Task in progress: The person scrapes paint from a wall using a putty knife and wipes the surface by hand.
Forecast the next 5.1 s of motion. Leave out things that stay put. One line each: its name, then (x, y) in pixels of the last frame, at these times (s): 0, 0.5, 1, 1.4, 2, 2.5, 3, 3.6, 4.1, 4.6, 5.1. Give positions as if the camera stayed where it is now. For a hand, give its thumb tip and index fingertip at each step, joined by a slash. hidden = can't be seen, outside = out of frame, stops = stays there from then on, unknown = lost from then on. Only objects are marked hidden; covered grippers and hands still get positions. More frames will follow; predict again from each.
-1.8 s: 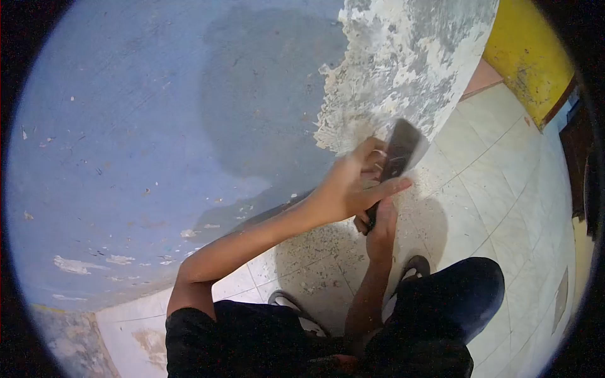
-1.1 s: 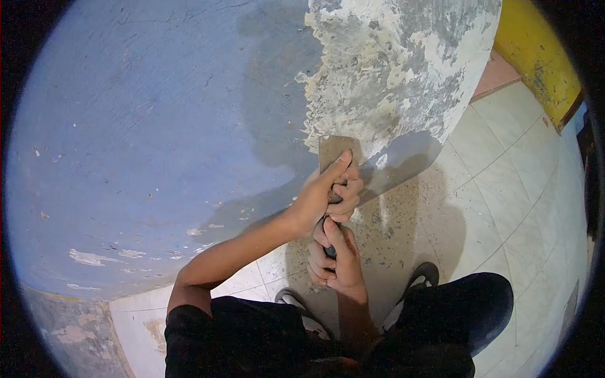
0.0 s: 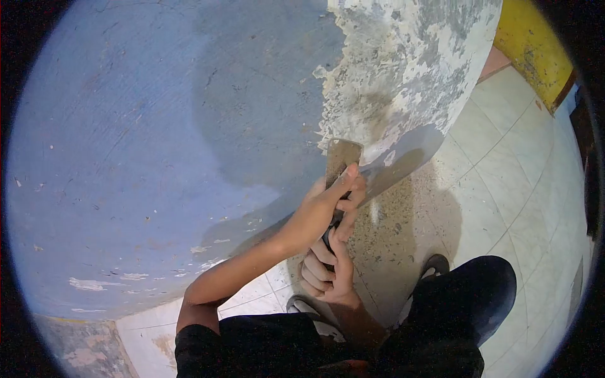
metal putty knife with black handle: (337, 194) (332, 194) (370, 151) (360, 179) (353, 201) (349, 202) (381, 172) (363, 148) (360, 196) (339, 173) (355, 195)
left hand: (355, 164)/(355, 193) (345, 166)/(346, 199) (391, 116)/(384, 154) (385, 182)/(382, 161) (363, 174)/(379, 203) (360, 173)/(374, 206) (394, 153)/(402, 184) (387, 120)/(392, 163) (366, 175)/(376, 213) (333, 138)/(358, 186) (359, 178)/(373, 212)
right hand: (337, 228)/(333, 263) (325, 231)/(326, 268) (368, 187)/(360, 231) (361, 210)/(349, 220) (362, 229)/(349, 260) (356, 230)/(341, 261) (390, 198)/(379, 226) (374, 180)/(365, 215) (372, 217)/(363, 243) (357, 200)/(339, 198) (374, 216)/(352, 220)

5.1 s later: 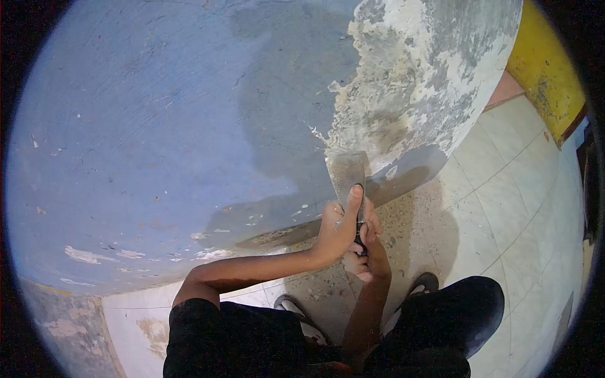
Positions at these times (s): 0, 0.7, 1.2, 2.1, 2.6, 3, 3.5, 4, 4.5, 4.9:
metal putty knife with black handle: (354, 203) (360, 191) (329, 167) (349, 178) (352, 200) (351, 189) (350, 200) (347, 195) (172, 95) (210, 242)
left hand: (359, 187)/(368, 220) (364, 169)/(372, 210) (336, 135)/(346, 188) (359, 156)/(366, 203) (360, 173)/(367, 218) (360, 165)/(365, 206) (353, 175)/(359, 217) (349, 162)/(357, 207) (152, 77)/(219, 128) (178, 232)/(217, 197)
right hand: (370, 225)/(348, 227) (370, 213)/(352, 215) (343, 201)/(322, 202) (353, 209)/(340, 203) (361, 222)/(349, 243) (361, 215)/(342, 211) (360, 224)/(345, 227) (359, 223)/(343, 231) (226, 144)/(226, 177) (234, 252)/(265, 221)

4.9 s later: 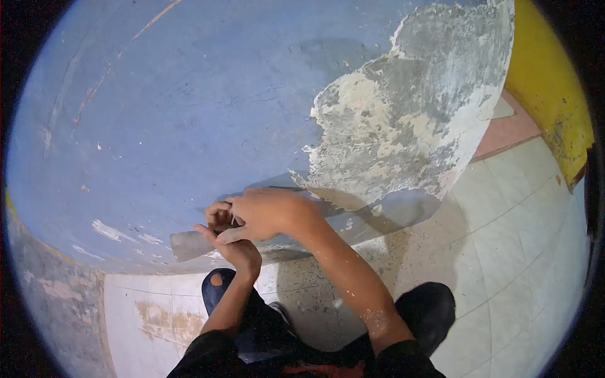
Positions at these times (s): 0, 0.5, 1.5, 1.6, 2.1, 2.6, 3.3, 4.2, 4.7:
metal putty knife with black handle: (216, 238) (274, 231) (377, 217) (377, 201) (352, 200) (332, 198) (342, 218) (328, 223) (327, 182)
left hand: (195, 227)/(225, 209) (260, 218)/(281, 200) (402, 261)/(384, 225) (420, 202)/(392, 183) (444, 220)/(445, 207) (297, 188)/(310, 186) (339, 221)/(350, 221) (316, 210)/(343, 230) (316, 171)/(341, 191)
right hand: (229, 247)/(256, 232) (295, 235)/(298, 229) (387, 217)/(351, 185) (389, 209)/(352, 189) (358, 209)/(336, 182) (346, 227)/(351, 214) (337, 242)/(348, 239) (332, 244)/(331, 238) (340, 211)/(335, 211)

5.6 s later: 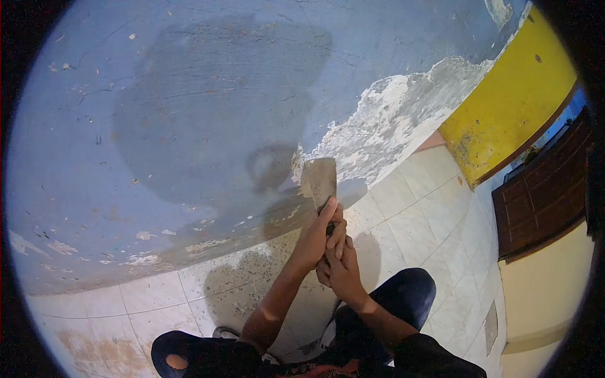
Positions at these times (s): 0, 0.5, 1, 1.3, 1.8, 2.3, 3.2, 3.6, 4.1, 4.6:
metal putty knife with black handle: (327, 210) (325, 194) (351, 196) (331, 210) (321, 201) (370, 171) (319, 203) (316, 205) (338, 188) (306, 209)
left hand: (331, 198)/(335, 227) (332, 182)/(334, 212) (364, 200)/(362, 189) (340, 183)/(359, 201) (328, 180)/(331, 208) (381, 168)/(381, 170) (325, 191)/(329, 219) (326, 191)/(327, 214) (346, 180)/(350, 202) (317, 196)/(324, 216)
right hand: (327, 242)/(325, 248) (320, 232)/(317, 238) (360, 218)/(342, 226) (336, 237)/(331, 254) (312, 241)/(312, 257) (367, 202)/(348, 205) (315, 248)/(312, 263) (304, 245)/(301, 262) (334, 217)/(327, 216) (318, 245)/(318, 254)

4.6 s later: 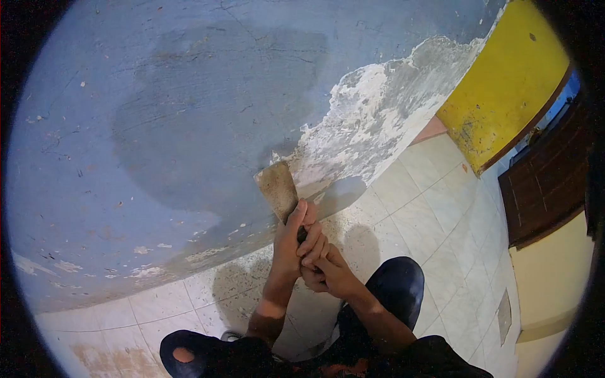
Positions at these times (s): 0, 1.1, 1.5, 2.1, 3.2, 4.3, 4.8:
metal putty knife with black handle: (291, 215) (316, 210) (355, 174) (311, 209) (278, 193) (294, 183) (289, 214)
left hand: (298, 203)/(307, 223) (339, 189)/(342, 218) (404, 151)/(394, 186) (302, 195)/(328, 223) (278, 178)/(299, 200) (305, 167)/(323, 200) (289, 202)/(311, 225)
right hand: (309, 251)/(309, 260) (334, 255)/(331, 252) (373, 199)/(359, 209) (301, 246)/(298, 229) (276, 228)/(270, 207) (292, 221)/(289, 195) (285, 245)/(279, 232)

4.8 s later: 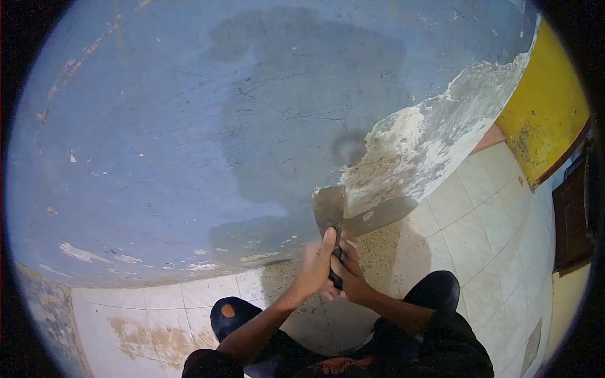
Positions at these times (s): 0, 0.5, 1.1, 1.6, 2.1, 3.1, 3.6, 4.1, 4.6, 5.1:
metal putty knife with black handle: (333, 234) (343, 238) (331, 223) (294, 252) (409, 218) (347, 228) (344, 240) (343, 242) (341, 238) (338, 237)
left hand: (329, 228)/(350, 247) (338, 235)/(355, 257) (327, 219)/(340, 243) (305, 249)/(325, 247) (335, 235)/(303, 198) (347, 266)/(323, 230) (333, 284)/(324, 250) (342, 266)/(335, 261) (343, 244)/(361, 263) (336, 243)/(354, 258)
right hand: (328, 260)/(325, 246) (342, 260)/(341, 246) (331, 252)/(335, 223) (307, 275)/(304, 257) (404, 232)/(391, 247) (356, 248)/(354, 256) (350, 258)/(344, 277) (353, 253)/(345, 276) (350, 253)/(337, 255) (342, 255)/(333, 247)

